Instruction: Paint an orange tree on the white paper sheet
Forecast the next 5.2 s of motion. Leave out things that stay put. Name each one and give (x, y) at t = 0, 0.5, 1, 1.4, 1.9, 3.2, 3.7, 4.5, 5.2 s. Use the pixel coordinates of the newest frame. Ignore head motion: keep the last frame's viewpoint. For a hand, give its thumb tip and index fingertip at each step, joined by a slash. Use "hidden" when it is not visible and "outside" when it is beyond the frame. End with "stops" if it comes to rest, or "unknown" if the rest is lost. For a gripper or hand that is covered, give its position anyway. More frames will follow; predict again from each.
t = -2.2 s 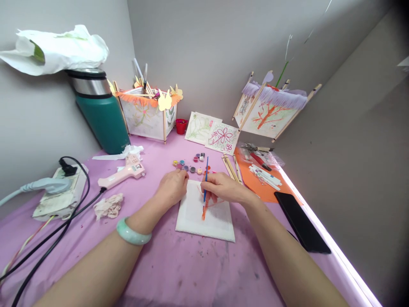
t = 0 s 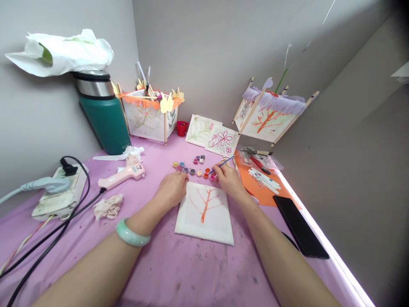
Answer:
blue paintbrush: (221, 165) (214, 169) (204, 176) (203, 181) (207, 184) (203, 184) (205, 185) (205, 177) (227, 161)
right hand: (216, 166)/(212, 171) (209, 169)/(207, 176) (199, 179)/(198, 188) (199, 185)/(200, 195) (203, 190)/(206, 199) (200, 188)/(202, 198) (202, 190)/(204, 199) (199, 178)/(197, 187) (221, 162)/(218, 168)

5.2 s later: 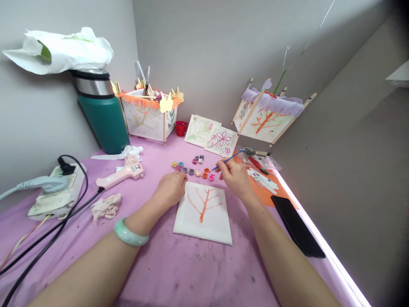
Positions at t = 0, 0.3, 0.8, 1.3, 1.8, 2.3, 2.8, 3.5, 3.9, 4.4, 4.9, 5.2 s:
blue paintbrush: (226, 161) (221, 165) (219, 166) (221, 166) (239, 176) (235, 200) (232, 201) (232, 200) (231, 202) stops
right hand: (220, 162)/(217, 168) (216, 167)/(212, 172) (214, 166)/(212, 174) (214, 167)/(213, 174) (238, 173)/(232, 179) (229, 199)/(225, 208) (229, 198)/(224, 207) (230, 197)/(228, 203) (227, 200)/(225, 207) stops

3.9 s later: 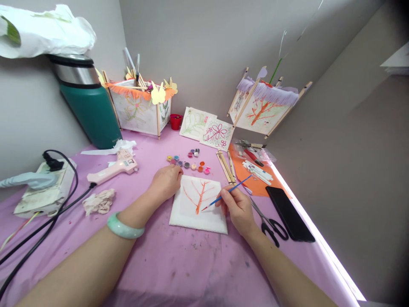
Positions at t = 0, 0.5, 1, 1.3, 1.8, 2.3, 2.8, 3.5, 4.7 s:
blue paintbrush: (226, 193) (225, 194) (225, 194) (225, 195) (226, 193) (232, 192) (223, 196) (237, 191) (223, 195)
right hand: (222, 191)/(220, 198) (222, 192)/(220, 198) (221, 193)/(220, 199) (221, 193)/(219, 199) (220, 193)/(219, 200) (228, 190)/(226, 199) (218, 196)/(216, 203) (231, 191)/(230, 199) (217, 195)/(215, 202)

